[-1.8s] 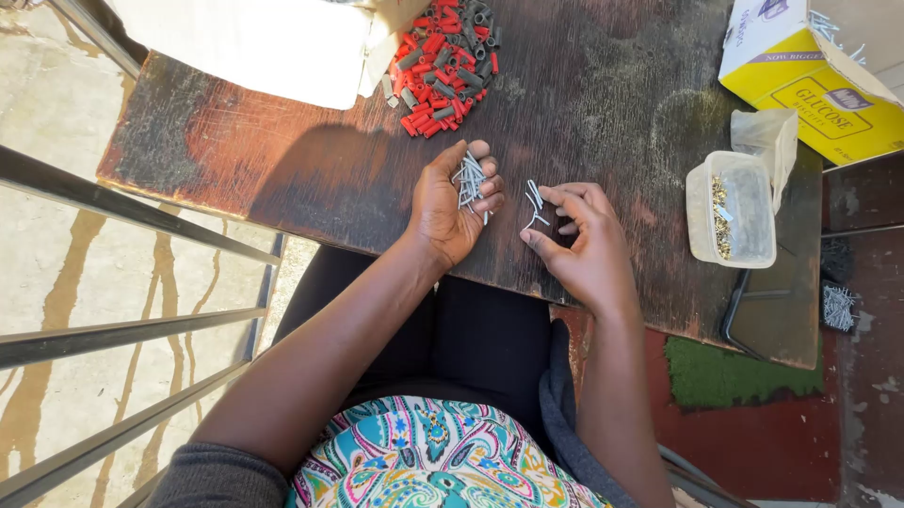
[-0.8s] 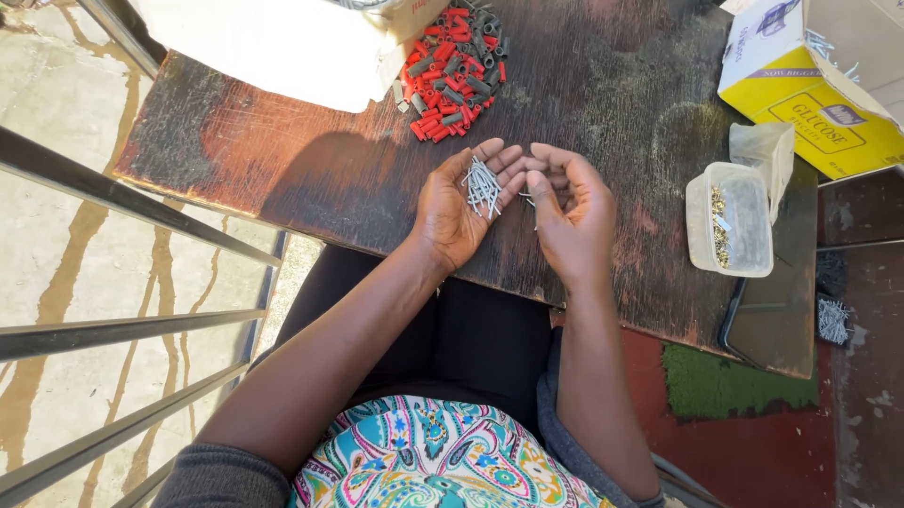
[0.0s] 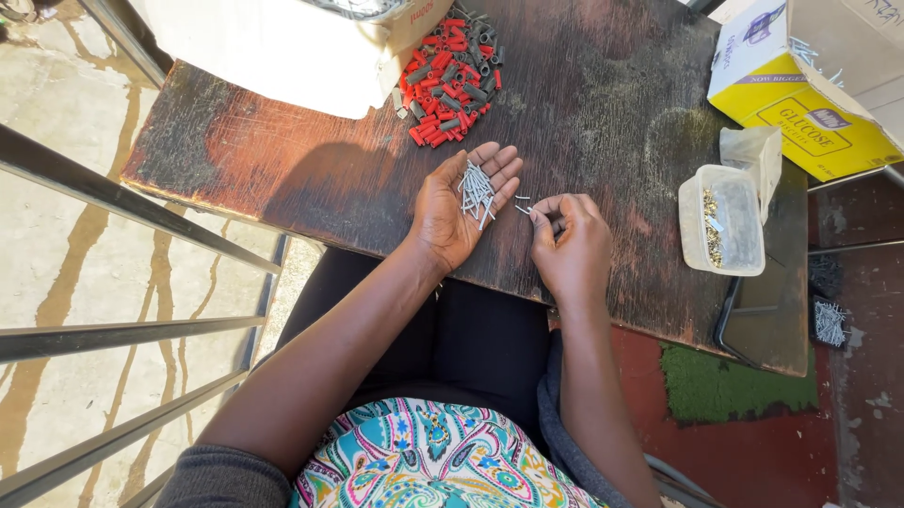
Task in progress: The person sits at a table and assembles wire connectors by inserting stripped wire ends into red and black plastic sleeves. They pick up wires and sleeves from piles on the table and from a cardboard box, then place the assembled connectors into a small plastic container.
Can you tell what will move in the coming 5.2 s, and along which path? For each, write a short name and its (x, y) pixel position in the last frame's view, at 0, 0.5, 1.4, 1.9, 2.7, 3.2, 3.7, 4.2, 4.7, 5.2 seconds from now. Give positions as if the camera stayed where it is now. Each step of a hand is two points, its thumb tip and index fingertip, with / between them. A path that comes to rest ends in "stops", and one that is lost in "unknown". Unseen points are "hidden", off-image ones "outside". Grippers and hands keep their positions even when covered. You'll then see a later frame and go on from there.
bunch of short grey wire pieces: (477, 190) (477, 192) (477, 191) (473, 194) (475, 195) (547, 219) (660, 237) (900, 59) hidden hidden
left hand: (468, 150)/(498, 146) (467, 152)/(501, 143) (464, 153)/(499, 141) (461, 149)/(482, 159) (463, 161)/(480, 163) (566, 190)/(579, 181) (698, 259)/(703, 209) (551, 188)/(551, 172) (543, 179)/(544, 165) (368, 55)/(346, 5)
right hand: (535, 214)/(538, 212) (537, 199)/(542, 176) (538, 179)/(534, 165) (522, 201)/(527, 203) (499, 204)/(502, 205) (600, 198)/(575, 169) (710, 212)/(708, 194) outside (615, 222)/(625, 205) (578, 202)/(586, 187)

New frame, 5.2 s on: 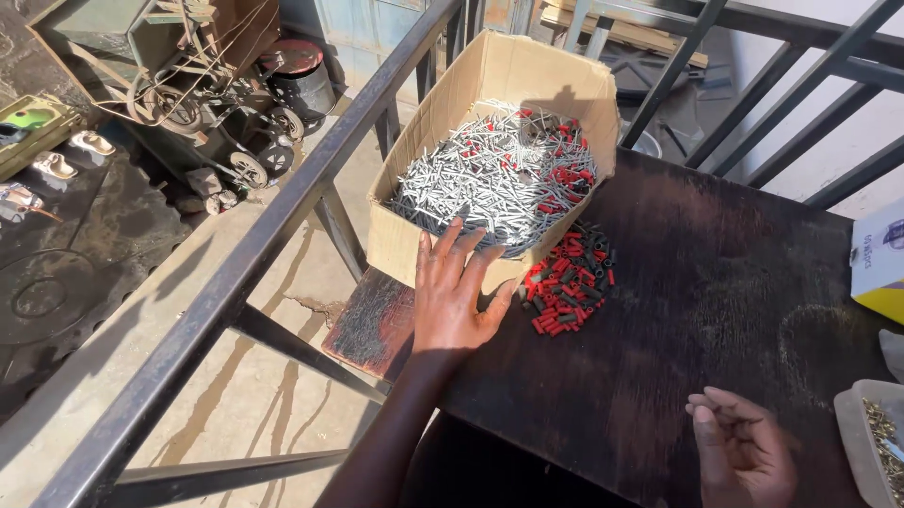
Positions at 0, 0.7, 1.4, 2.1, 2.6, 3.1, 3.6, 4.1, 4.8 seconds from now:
left hand: (514, 282)/(502, 250) (470, 277)/(449, 249) (463, 272)/(458, 244) (471, 274)/(464, 243) (472, 271)/(466, 245) (466, 267)/(464, 247) stops
right hand: (703, 408)/(711, 392) (464, 249)/(452, 186) (467, 235)/(458, 181) (466, 240)/(474, 203) (553, 144)/(546, 120) (510, 152)/(516, 133) (506, 151)/(518, 135) (502, 156)/(510, 134) (502, 160)/(514, 146)

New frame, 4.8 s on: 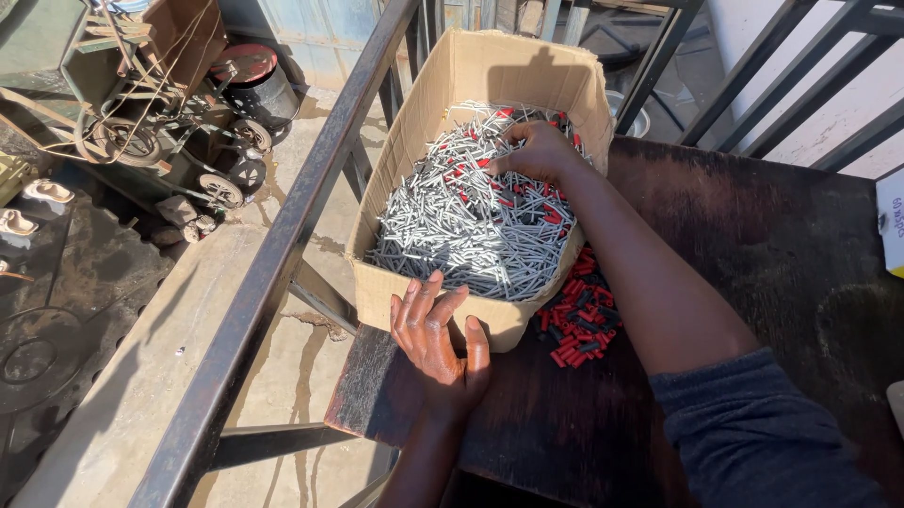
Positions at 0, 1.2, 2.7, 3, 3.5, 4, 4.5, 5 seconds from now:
handful of long grey wire pieces: (517, 143) (573, 112) (712, 358) stops
left hand: (469, 318)/(467, 293) (469, 317)/(471, 293) (507, 347)/(489, 309) (634, 390)/(628, 362) (714, 432)/(726, 400) (712, 439)/(717, 406) (717, 444)/(721, 410) (711, 439)/(717, 408)
right hand: (489, 169)/(500, 150) (553, 121)/(556, 112) (801, 418)/(794, 384) (859, 457)/(868, 427) (825, 445)/(837, 421) (809, 442)/(822, 422) (761, 416)/(771, 411) (779, 422)/(783, 419)

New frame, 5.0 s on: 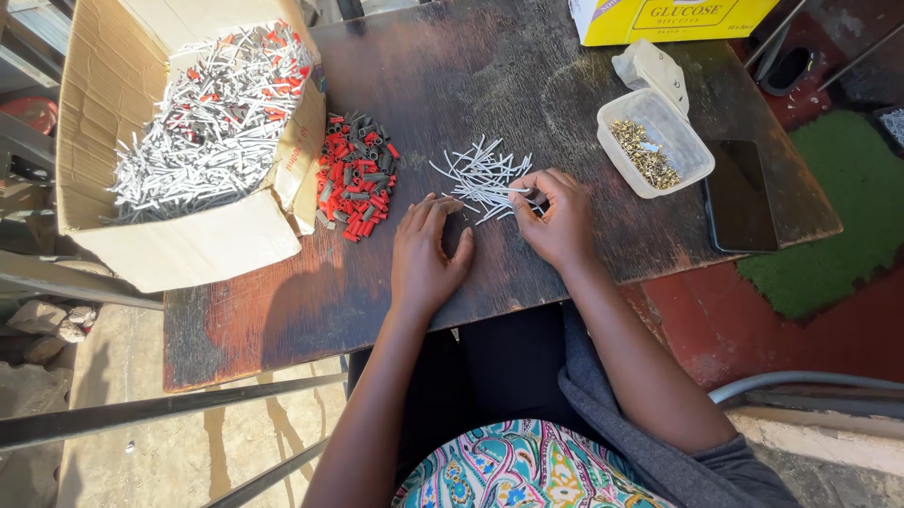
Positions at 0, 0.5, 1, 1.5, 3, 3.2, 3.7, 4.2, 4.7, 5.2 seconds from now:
single grey wire piece: hidden hidden hidden (531, 186) outside (588, 248) (522, 169) hidden hidden hidden
right hand: (515, 196)/(514, 192) (527, 187)/(519, 179) (531, 187)/(524, 179) (532, 190)/(523, 181) (783, 477)/(781, 477) (595, 245)/(600, 242) (523, 177)/(521, 163) (534, 176)/(530, 165) stops

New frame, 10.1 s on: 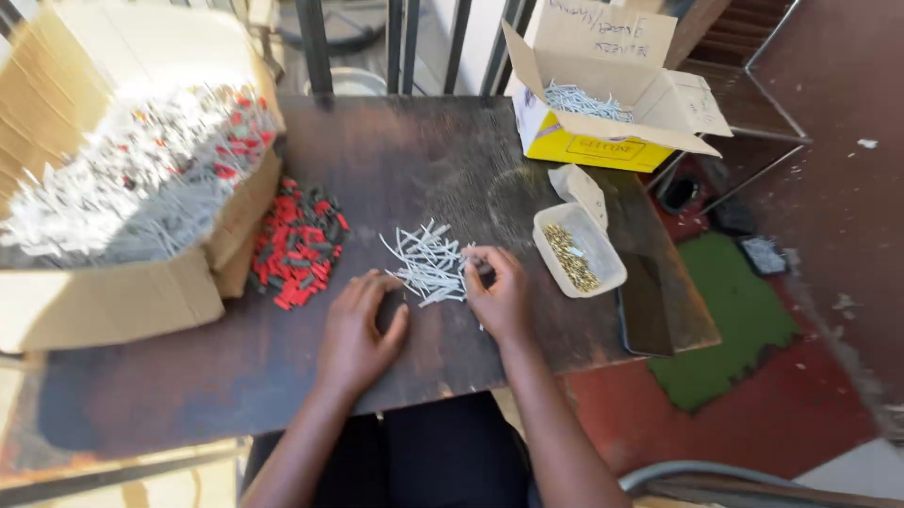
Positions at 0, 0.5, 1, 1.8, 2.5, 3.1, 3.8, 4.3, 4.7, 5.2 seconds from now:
small bunch of grey wire pieces: hidden hidden hidden hidden (345, 282) (403, 311) (371, 304) (368, 314) (373, 308) (380, 302)
left hand: (404, 311)/(402, 289) (401, 312)/(398, 290) (403, 312)/(400, 288) (440, 294)/(421, 259) (364, 263)/(371, 234) (383, 266)/(404, 257) (345, 262)/(360, 270) (372, 277)/(378, 270) (374, 278)/(384, 260) (332, 266)/(383, 259)
right hand: (469, 268)/(464, 257) (463, 267)/(463, 255) (460, 261)/(461, 257) (465, 270)/(462, 266) (456, 289)/(458, 283) (451, 268)/(455, 266) (444, 318)/(456, 293) (443, 333)/(442, 308) (440, 310)/(446, 304) (443, 277)/(446, 268)

